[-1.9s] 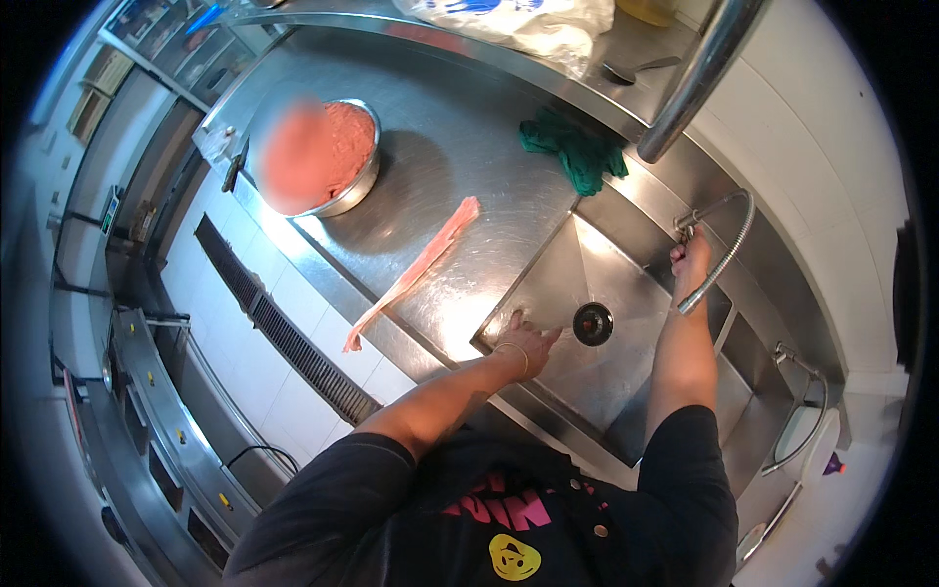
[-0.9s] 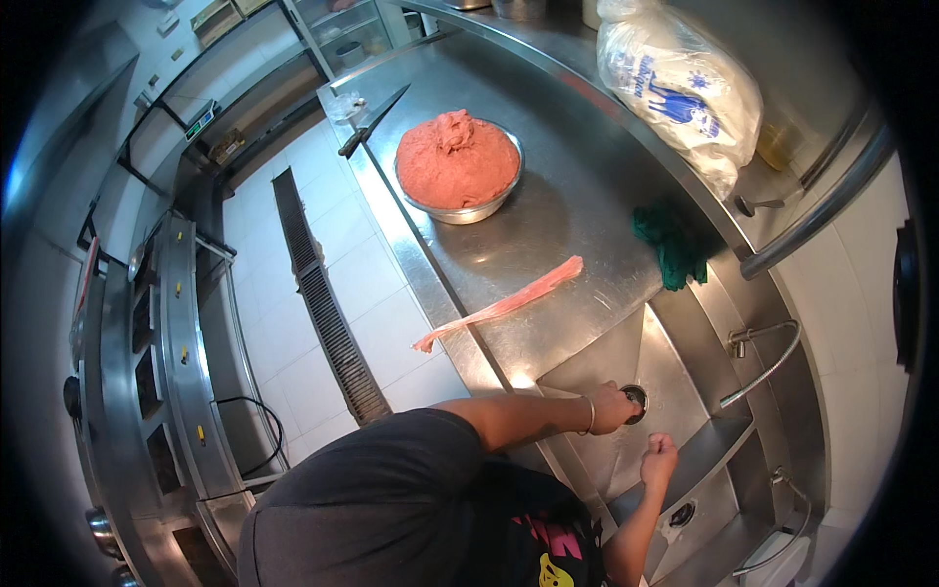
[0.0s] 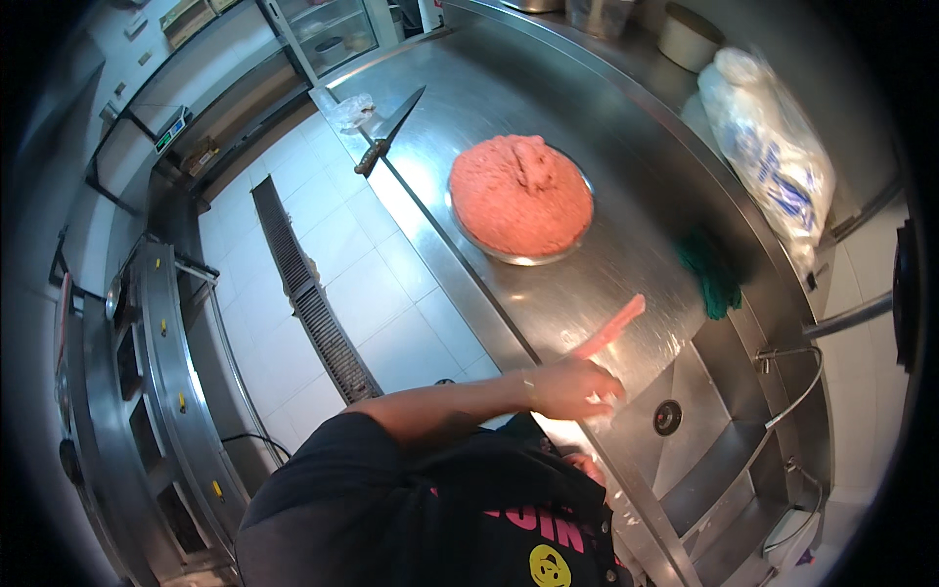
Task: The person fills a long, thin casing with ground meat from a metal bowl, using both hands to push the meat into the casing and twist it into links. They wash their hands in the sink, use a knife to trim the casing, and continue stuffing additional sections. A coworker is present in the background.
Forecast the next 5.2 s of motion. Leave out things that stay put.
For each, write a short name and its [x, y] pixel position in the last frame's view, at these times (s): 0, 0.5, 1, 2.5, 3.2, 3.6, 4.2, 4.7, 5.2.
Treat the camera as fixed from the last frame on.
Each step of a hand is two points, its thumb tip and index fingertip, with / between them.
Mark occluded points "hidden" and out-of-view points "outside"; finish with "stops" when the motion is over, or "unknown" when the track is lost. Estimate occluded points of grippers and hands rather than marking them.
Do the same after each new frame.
long pink sausage casing: [590, 346] [590, 346] [590, 346] [592, 361] [553, 398] [555, 387] [566, 390] [574, 381] [550, 393]
black-handled chef's knife: [389, 132] [395, 127] [391, 157] [620, 390] [571, 441] [560, 434] [568, 425] stops
left hand: [605, 413]/[618, 401] [391, 157]/[378, 151] [410, 222]/[396, 222] [573, 368]/[561, 369] [539, 409]/[533, 417] [540, 410]/[532, 413] [559, 401]/[550, 416] [557, 405]/[558, 404] [544, 404]/[541, 407]
right hand: [570, 467]/[562, 462] [507, 420]/[527, 414] [468, 309]/[496, 266] [619, 406]/[627, 403] [561, 437]/[570, 433] [555, 429]/[567, 431] [564, 427]/[576, 421] [558, 417]/[573, 418] [565, 421]/[579, 423]

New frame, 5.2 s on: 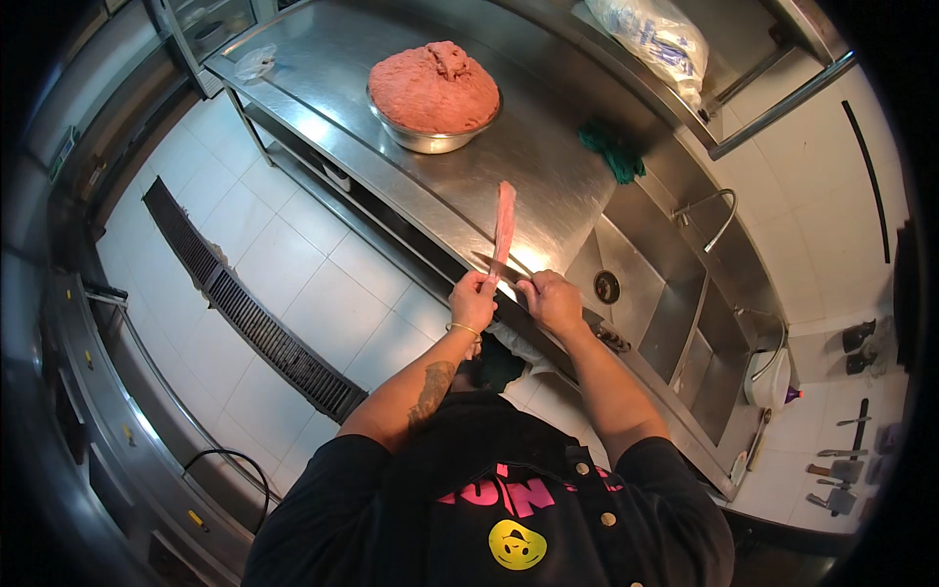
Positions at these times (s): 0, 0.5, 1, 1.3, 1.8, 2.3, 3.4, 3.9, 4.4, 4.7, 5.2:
long pink sausage casing: [499, 258] [501, 261] [494, 275] [488, 285] [489, 263] [496, 257] [492, 259] [495, 258] [495, 264] [484, 281] [479, 260]
black-handled chef's knife: [528, 288] [521, 294] [521, 282] [516, 277] [536, 254] [531, 282] [533, 280] [522, 284] [522, 290] [524, 287] [538, 272]
left hand: [494, 279]/[492, 285] [489, 280]/[484, 290] [489, 290]/[485, 298] [482, 301]/[477, 308] [479, 278]/[472, 278] [470, 277]/[478, 261] [481, 272]/[480, 265] [486, 272]/[464, 240] [488, 280]/[467, 262] [484, 275]/[485, 286] [471, 272]/[472, 261]
right hand: [522, 285]/[534, 286] [504, 286]/[516, 285] [504, 280]/[519, 278] [505, 278]/[520, 278] [537, 259]/[542, 263] [528, 282]/[536, 286] [534, 279]/[542, 287] [518, 282]/[526, 285] [509, 286]/[518, 287] [516, 282]/[524, 284] [541, 273]/[552, 283]

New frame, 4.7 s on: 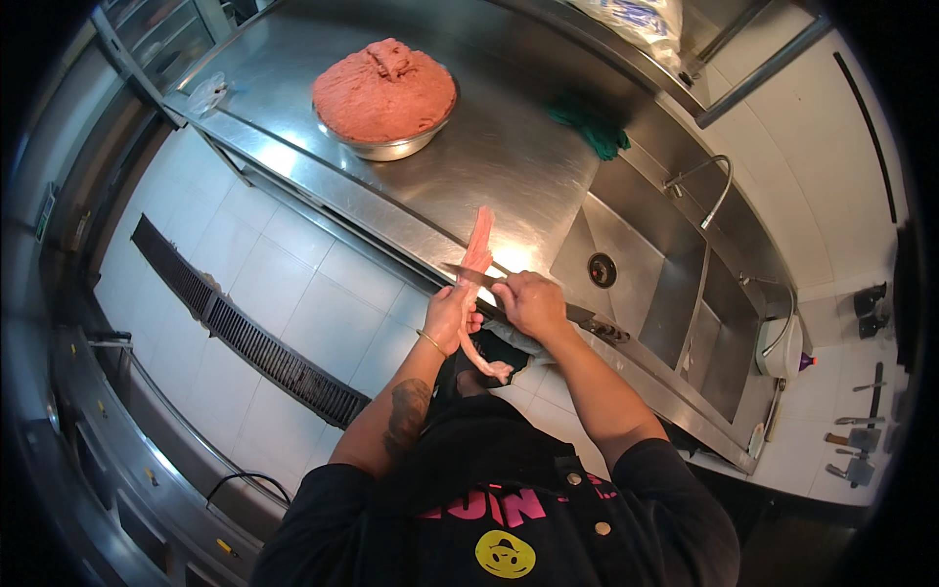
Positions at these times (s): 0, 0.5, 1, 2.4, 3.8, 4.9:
long pink sausage casing: [467, 288] [457, 267] stops
black-handled chef's knife: [508, 291] [522, 273] [515, 273] [497, 288] [503, 283] [494, 259]
left hand: [465, 281]/[468, 292] [450, 281]/[450, 269] [461, 292]/[454, 273] [450, 279]/[448, 280] [457, 278]/[452, 287] [467, 293]/[445, 272]
right hand: [498, 287]/[508, 287] [524, 274]/[537, 282] [517, 274]/[530, 283] [473, 284]/[485, 281] [489, 285]/[501, 280] [493, 264]/[510, 263]

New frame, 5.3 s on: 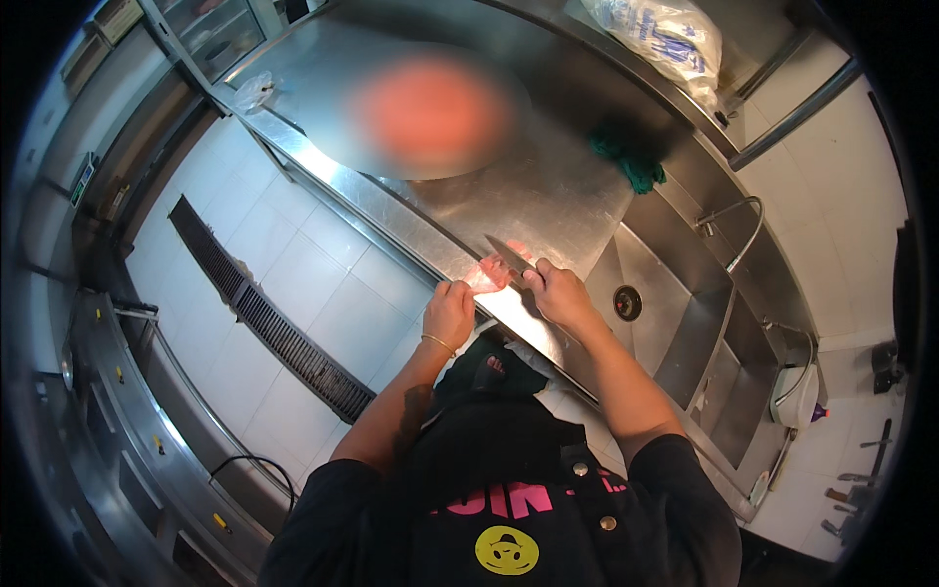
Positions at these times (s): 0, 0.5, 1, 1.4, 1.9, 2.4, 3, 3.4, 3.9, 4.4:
long pink sausage casing: [490, 276] [478, 267] [465, 267] [475, 263] [474, 262] [481, 269] [480, 274] [475, 280] [476, 278] [506, 242]
black-handled chef's knife: [525, 270] [538, 270] [512, 290] [515, 287] [516, 280] [523, 282] [529, 280] [581, 289] [622, 265] [609, 275]
left hand: [472, 294]/[466, 291] [462, 281]/[453, 274] [449, 283]/[434, 271] [465, 279]/[451, 275] [462, 279]/[462, 272] [466, 291]/[472, 282] [467, 289]/[470, 284] [466, 289]/[463, 293] [475, 290]/[477, 296] [502, 247]/[513, 254]
right hand: [528, 275]/[540, 277] [546, 274]/[554, 278] [505, 292]/[515, 290] [510, 289]/[521, 288] [523, 286]/[536, 288] [526, 283]/[539, 285] [525, 280]/[540, 283] [554, 280]/[559, 273] [615, 245]/[617, 250] [608, 277]/[613, 286]

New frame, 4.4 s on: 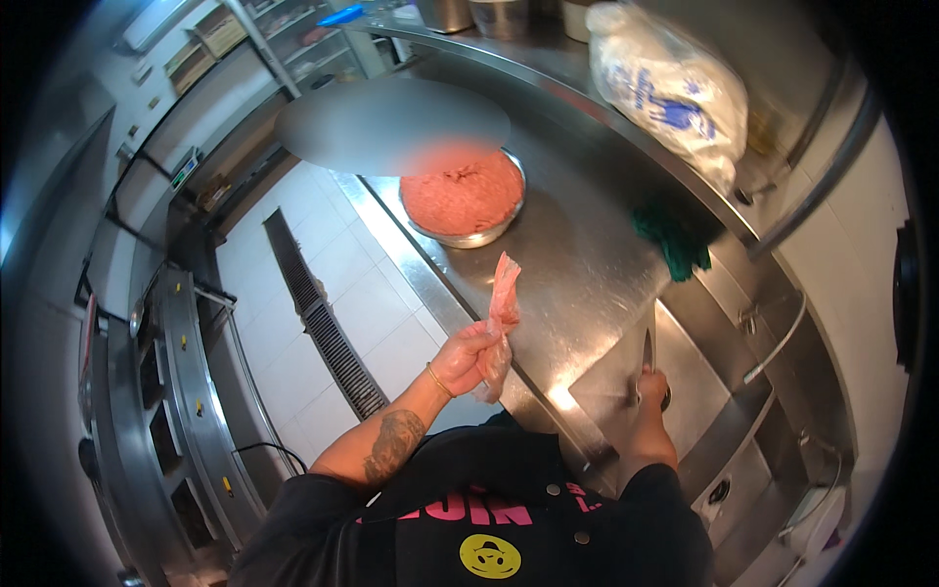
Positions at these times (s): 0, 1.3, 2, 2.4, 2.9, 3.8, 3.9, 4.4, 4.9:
long pink sausage casing: [500, 320] [453, 145] [472, 143] [492, 140] [466, 138] [484, 119] [481, 116] [513, 127] [544, 128]
left hand: [494, 324]/[507, 332] [444, 185]/[456, 186] [462, 162]/[473, 156] [488, 152]/[498, 151] [467, 146]/[482, 141] [451, 135]/[461, 134] [447, 135]/[457, 134] [481, 128]/[491, 127] [481, 98]/[496, 94]
right hand: [646, 365]/[651, 374] [474, 156]/[485, 160] [458, 136]/[467, 129] [474, 134]/[483, 123] [451, 121]/[460, 115] [476, 152]/[481, 149] [472, 151]/[476, 146] [496, 151]/[506, 143] [501, 163]/[515, 155]

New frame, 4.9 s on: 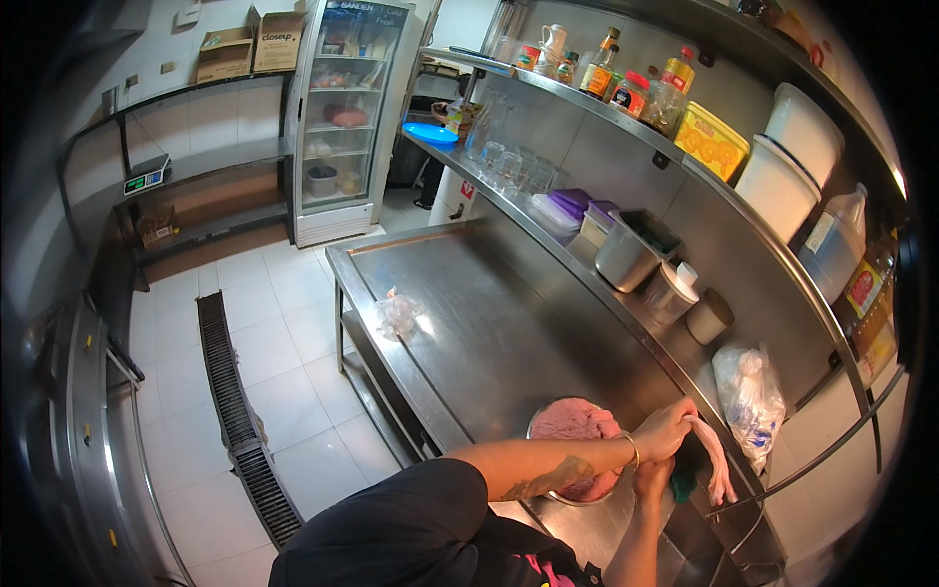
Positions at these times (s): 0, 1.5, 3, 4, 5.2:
long pink sausage casing: [713, 452] [707, 402] [684, 461] [677, 441] [672, 433]
left hand: [688, 421]/[691, 416] [675, 407]/[678, 405] [665, 445]/[671, 417] [628, 437]/[634, 437] [640, 436]/[644, 436]
right hand: [639, 448]/[643, 438] [625, 441]/[625, 441] [636, 447]/[641, 439] [648, 426]/[649, 417] [650, 422]/[646, 413]

